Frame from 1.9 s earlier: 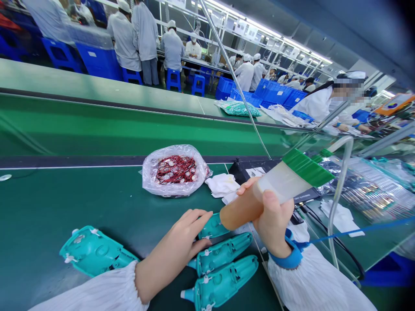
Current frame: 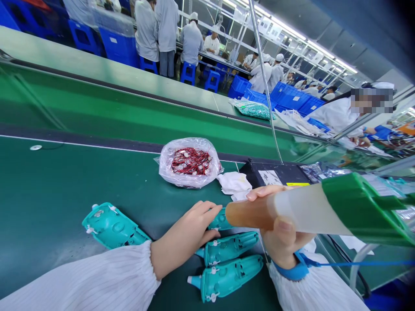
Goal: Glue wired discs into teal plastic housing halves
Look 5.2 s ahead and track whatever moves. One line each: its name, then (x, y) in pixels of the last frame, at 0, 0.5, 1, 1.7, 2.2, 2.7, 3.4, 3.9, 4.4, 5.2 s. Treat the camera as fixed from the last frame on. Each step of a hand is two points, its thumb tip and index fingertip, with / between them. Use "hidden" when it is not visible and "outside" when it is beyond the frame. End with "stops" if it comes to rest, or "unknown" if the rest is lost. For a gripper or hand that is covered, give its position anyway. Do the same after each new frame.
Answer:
glue syringe with green cap: (298, 210) (294, 201) (290, 194) (297, 196) (297, 198) (296, 196) (294, 195) (332, 194) (327, 194) (262, 230)
teal plastic housing half: (117, 229) (117, 229) (117, 229) (117, 229) (117, 229) (117, 229) (117, 229) (117, 229) (131, 242) (193, 259)
left hand: (216, 233)/(229, 211) (217, 232)/(230, 211) (214, 230)/(228, 210) (214, 230)/(228, 211) (214, 231)/(227, 211) (215, 230)/(229, 210) (214, 230)/(228, 210) (191, 219)/(203, 197) (100, 229)/(128, 218) (178, 298)/(189, 252)
right hand: (279, 215)/(291, 189) (284, 205)/(281, 185) (283, 196)/(270, 192) (285, 198)/(275, 194) (288, 202)/(278, 191) (290, 200)/(283, 183) (287, 197)/(280, 184) (355, 192)/(307, 184) (372, 185)/(321, 180) (260, 238)/(248, 209)

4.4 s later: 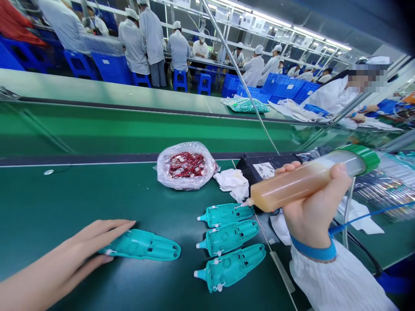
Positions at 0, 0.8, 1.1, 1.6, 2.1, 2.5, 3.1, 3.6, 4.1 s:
glue syringe with green cap: (311, 178) (242, 217) (237, 215) (233, 213) (232, 206) (235, 218) (224, 210) (225, 209) (223, 212)
teal plastic housing half: (139, 245) (195, 255) (195, 255) (195, 256) (196, 257) stops
left hand: (111, 237)/(134, 224) (187, 291)/(194, 249) (187, 289)/(193, 248) (186, 288)/(191, 250) (182, 287)/(190, 255) (181, 282)/(192, 250) stops
right hand: (349, 164)/(305, 166) (239, 224)/(232, 201) (237, 216)/(225, 201) (228, 221)/(220, 201) (229, 210)/(221, 196) (222, 234)/(221, 206) (221, 214)/(211, 207) (219, 214)/(211, 209) (214, 224)/(211, 209)

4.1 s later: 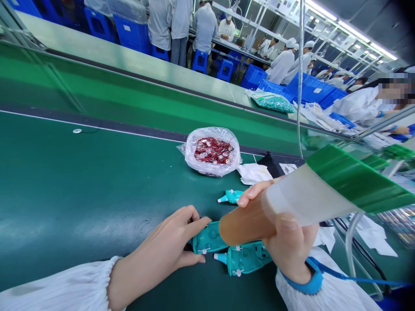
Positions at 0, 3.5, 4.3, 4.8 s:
glue syringe with green cap: (292, 200) (368, 197) (337, 217) (300, 215)
teal plastic housing half: (217, 237) (220, 221) stops
teal plastic housing half: hidden (220, 279) (234, 268) (232, 267)
left hand: (199, 257)/(210, 233) (247, 288)/(248, 266) (222, 296)/(228, 249) (214, 288)/(224, 252)
right hand: (281, 211)/(270, 194) outside/(362, 179) (369, 204)/(311, 207) (304, 202)/(273, 205)

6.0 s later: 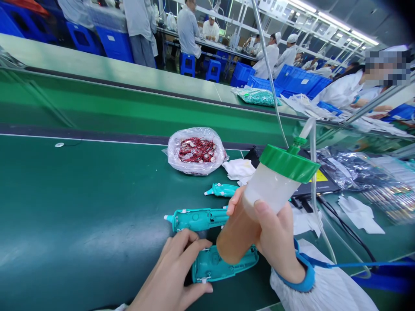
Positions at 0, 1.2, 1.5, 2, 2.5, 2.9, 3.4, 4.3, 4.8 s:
glue syringe with green cap: (261, 201) (274, 211) (266, 208) (264, 207) (265, 207) (264, 207) (263, 206) (270, 215) (266, 210)
right hand: (253, 196)/(240, 200) (268, 227)/(247, 218) (260, 220)/(237, 220) (258, 221)/(241, 220) (260, 227)/(238, 226) (258, 230)/(239, 229) (258, 233)/(240, 228) (256, 249)/(247, 253) (255, 240)/(237, 241)

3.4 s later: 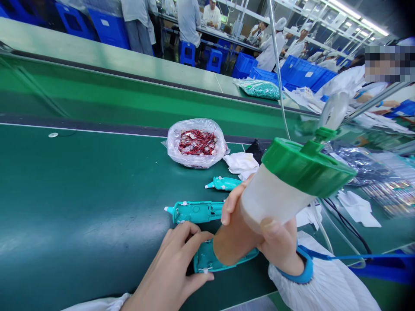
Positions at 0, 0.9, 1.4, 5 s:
glue syringe with green cap: (268, 199) (286, 204) (280, 200) (298, 130)
right hand: (263, 226)/(243, 221) (262, 243)/(251, 246) (261, 233)/(240, 234) (299, 138)/(303, 134)

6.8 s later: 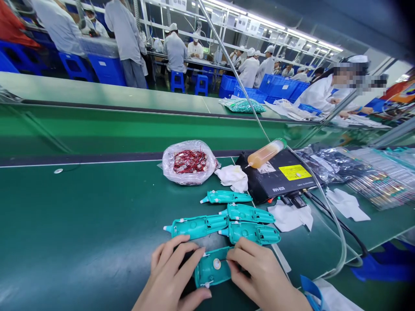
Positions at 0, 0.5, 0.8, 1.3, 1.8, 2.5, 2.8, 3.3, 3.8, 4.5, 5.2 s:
teal plastic housing half: (219, 265) (220, 265) (219, 267) (219, 266) (218, 267) (220, 268) (220, 266) (136, 159) (175, 130) stops
left hand: (203, 285)/(207, 254) (203, 283)/(207, 255) (203, 285)/(207, 255) (202, 282)/(207, 255) (201, 283)/(208, 257) (202, 280)/(207, 258) (203, 280)/(207, 255) (135, 185)/(132, 173) (177, 148)/(173, 147) (180, 163)/(182, 169) (191, 277)/(200, 258)
right hand: (232, 257)/(228, 267) (232, 262)/(224, 262) (231, 270)/(219, 269) (231, 268)/(218, 268) (229, 268)/(217, 268) (228, 269)/(216, 267) (225, 268)/(214, 267) (280, 242)/(268, 238) (265, 245)/(258, 246) (252, 246)/(241, 246) (199, 249)/(199, 256)

